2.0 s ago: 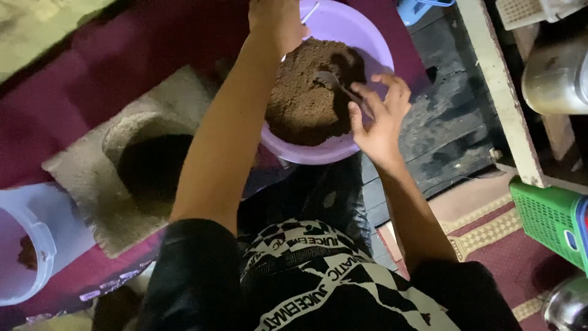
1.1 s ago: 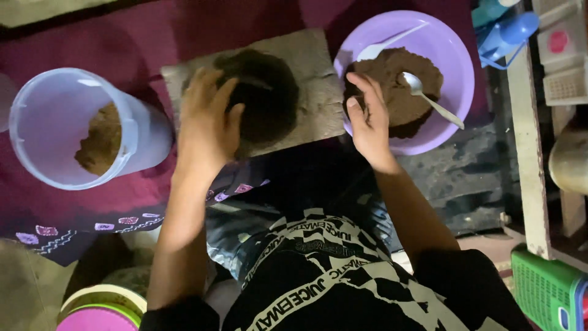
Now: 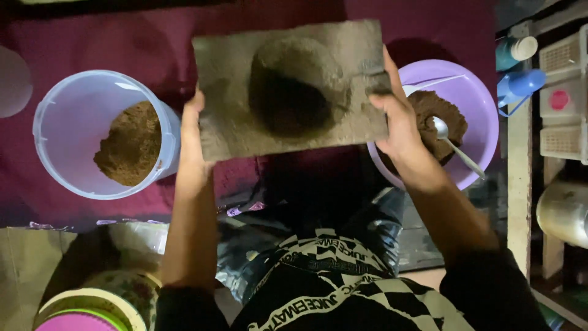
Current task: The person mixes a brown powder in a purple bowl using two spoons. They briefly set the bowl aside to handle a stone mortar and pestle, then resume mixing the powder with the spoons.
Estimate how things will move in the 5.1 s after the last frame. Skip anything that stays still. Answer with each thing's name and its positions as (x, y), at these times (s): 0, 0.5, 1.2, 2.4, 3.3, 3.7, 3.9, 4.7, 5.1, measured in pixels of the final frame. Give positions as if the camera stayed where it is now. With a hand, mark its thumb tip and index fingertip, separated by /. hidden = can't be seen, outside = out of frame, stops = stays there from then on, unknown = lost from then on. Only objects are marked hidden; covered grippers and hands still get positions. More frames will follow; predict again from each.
stone block mortar: (291, 89) (291, 33) (285, 24) (283, 13) (287, 40) stops
purple bowl of brown powder: (434, 127) (434, 127) (434, 127) (434, 127) (431, 132) (408, 145) (360, 146) (297, 144) (297, 144)
metal spoon: (456, 147) (456, 147) (456, 147) (456, 147) (456, 147) (456, 147) (456, 147) (456, 147) (331, 156)
white plastic spoon: (430, 84) (430, 84) (430, 84) (430, 84) (430, 84) (430, 84) (430, 84) (430, 84) (351, 118)
left hand: (200, 93)/(220, 86) (205, 20)/(214, 21) (201, 8)/(214, 6) (184, 33)/(208, 27) (368, 135)/(365, 117) (332, 146)/(335, 127) (287, 154)/(287, 131) (264, 131)/(264, 117) (292, 100)/(295, 96)
right hand: (374, 100)/(382, 46) (366, 38)/outside (359, 17)/outside (376, 24)/outside (490, 132)/(481, 140) (477, 150)/(465, 155) (429, 152)/(420, 151) (359, 157)/(359, 143) (340, 166)/(346, 162)

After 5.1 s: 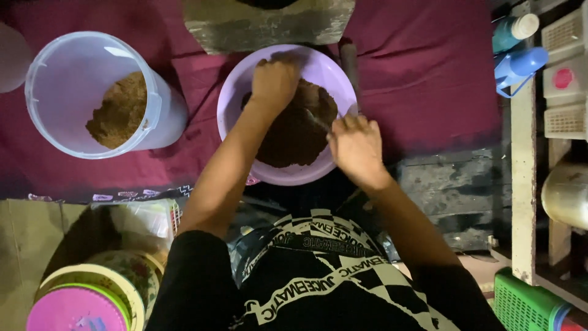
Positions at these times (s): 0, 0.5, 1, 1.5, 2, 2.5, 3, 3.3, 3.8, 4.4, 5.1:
metal spoon: (322, 124) (314, 87) (294, 141) (290, 138) (303, 123) (281, 99) (281, 111) (287, 140) (302, 134) (293, 128) (309, 134)
white plastic spoon: (342, 70) (234, 122) (242, 140) (239, 131) (240, 129) (215, 120) (218, 138) (238, 125) (239, 127) (229, 116) (240, 112)
left hand: (283, 72)/(286, 68) (246, 119)/(240, 123) (253, 138)/(247, 144) (254, 133)/(247, 142) (256, 129)/(251, 134) (232, 121)/(233, 126) (239, 143)/(235, 146) (253, 129)/(248, 134) (252, 126)/(247, 134) (246, 118)/(239, 127) (242, 113)/(240, 119)
right hand: (331, 135)/(337, 131) (330, 97)/(328, 94) (320, 149)/(313, 145) (314, 154)/(310, 153) (320, 137)/(320, 137) (313, 95)/(305, 95) (318, 112)/(309, 112) (313, 146)/(306, 146) (326, 124)/(326, 130) (319, 127)/(320, 129) (331, 122)/(330, 127)

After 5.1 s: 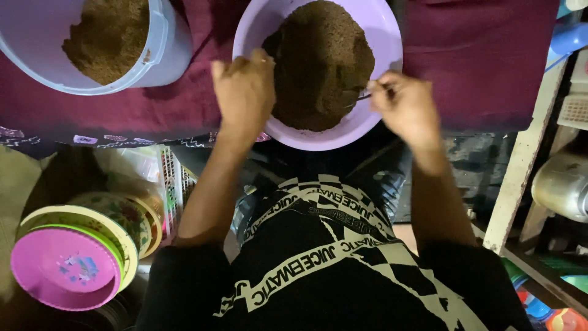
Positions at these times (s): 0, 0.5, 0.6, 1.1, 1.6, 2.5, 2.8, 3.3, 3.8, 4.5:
metal spoon: (362, 97) (347, 56) (340, 63) (344, 49) (327, 58) (359, 53) (355, 91) (364, 97) (375, 81) (340, 59)
white plastic spoon: (287, 57) (295, 52) (297, 51) (288, 72) (284, 67) (276, 56) (278, 90) (274, 93) (267, 88) (290, 61)
left hand: (267, 55)/(262, 62) (286, 43)/(281, 47) (292, 48)/(283, 53) (284, 71)/(275, 77) (263, 63)/(254, 69) (275, 74)/(278, 72) (275, 102)/(271, 102) (273, 91)/(266, 100) (265, 84)/(259, 90) (286, 61)/(277, 65)
right hand: (373, 81)/(368, 87) (362, 68)/(356, 59) (355, 81)/(350, 74) (361, 60)/(353, 53) (335, 74)/(327, 70) (372, 73)/(365, 64) (367, 109)/(363, 106) (376, 83)/(376, 94) (370, 77)/(376, 86) (359, 69)/(348, 66)

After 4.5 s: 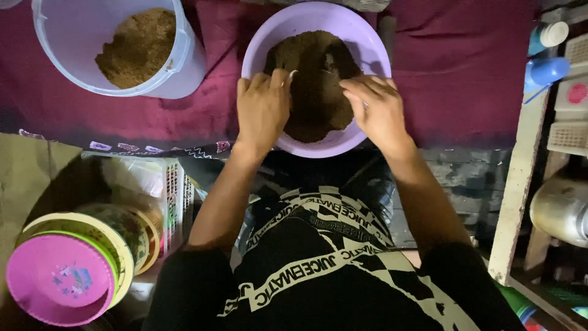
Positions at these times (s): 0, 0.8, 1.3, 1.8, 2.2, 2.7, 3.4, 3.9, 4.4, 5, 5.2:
metal spoon: (336, 75) (364, 82) (345, 87) (343, 91) (345, 111) (332, 97) (358, 95) (333, 102) (368, 64) (356, 101) (364, 101)
white plastic spoon: (292, 75) (273, 93) (282, 84) (275, 90) (286, 97) (286, 83) (275, 93) (278, 86) (268, 72) (269, 90) (269, 92)
left hand: (289, 76)/(281, 79) (273, 96)/(268, 102) (278, 86)/(276, 89) (270, 95)/(266, 102) (279, 97)/(276, 105) (278, 87)/(276, 93) (268, 93)/(265, 100) (271, 90)/(270, 94) (256, 84)/(259, 84) (270, 92)/(256, 77) (263, 86)/(237, 58)
right hand: (353, 85)/(343, 82) (367, 98)/(362, 94) (357, 99)/(349, 96) (357, 105)/(348, 100) (354, 119)/(346, 119) (345, 114)/(335, 108) (370, 106)/(366, 106) (348, 108)/(342, 108) (374, 80)/(370, 73) (363, 106)/(373, 88) (416, 107)/(412, 87)

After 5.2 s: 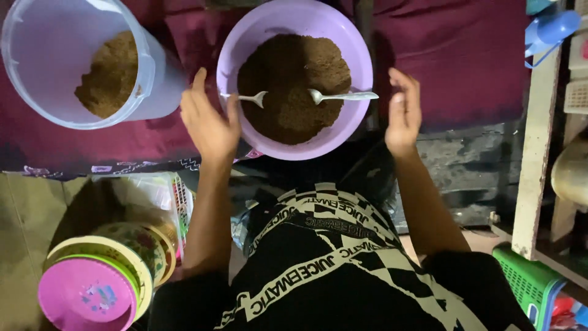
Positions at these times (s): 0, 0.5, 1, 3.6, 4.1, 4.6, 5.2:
long dark pestle: (365, 28) (365, 28) (370, 51) outside outside outside outside
left hand: (237, 95)/(206, 72) (367, 119)/(361, 115) (379, 108)/(384, 101) outside outside outside outside
right hand: (398, 94)/(392, 74) (374, 113)/(391, 95) (365, 114)/(379, 106) unknown

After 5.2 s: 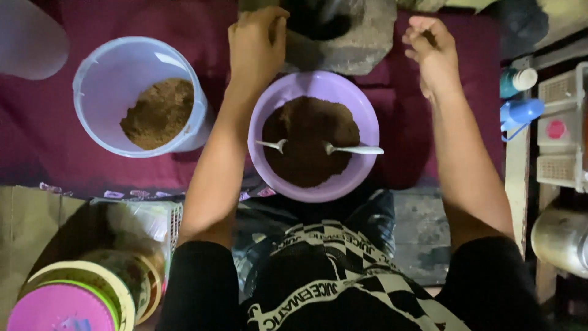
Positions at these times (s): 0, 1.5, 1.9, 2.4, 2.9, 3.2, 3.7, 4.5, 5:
metal spoon: (354, 149) (333, 113) (330, 132) (351, 153) (347, 144) (334, 143) (336, 130) (350, 118) (332, 95)
white plastic spoon: (271, 144) (266, 122) (277, 145) (276, 146) (267, 141) (274, 138) (286, 134) (269, 123) (267, 120)
left hand: (279, 22)/(287, 16) (261, 127)/(265, 121) (275, 143)/(270, 149) (266, 142)/(267, 148) (259, 132)/(255, 141) (279, 129)/(276, 135) (285, 138)/(281, 138) (261, 129)/(262, 130) (263, 118)/(260, 125)
right hand: (414, 33)/(410, 22) (347, 119)/(338, 113) (345, 138)/(335, 136) (365, 147)/(365, 151) (370, 130)/(368, 140) (345, 137)/(339, 139) (351, 139)/(340, 135) (368, 127)/(357, 124) (339, 100)/(332, 95)

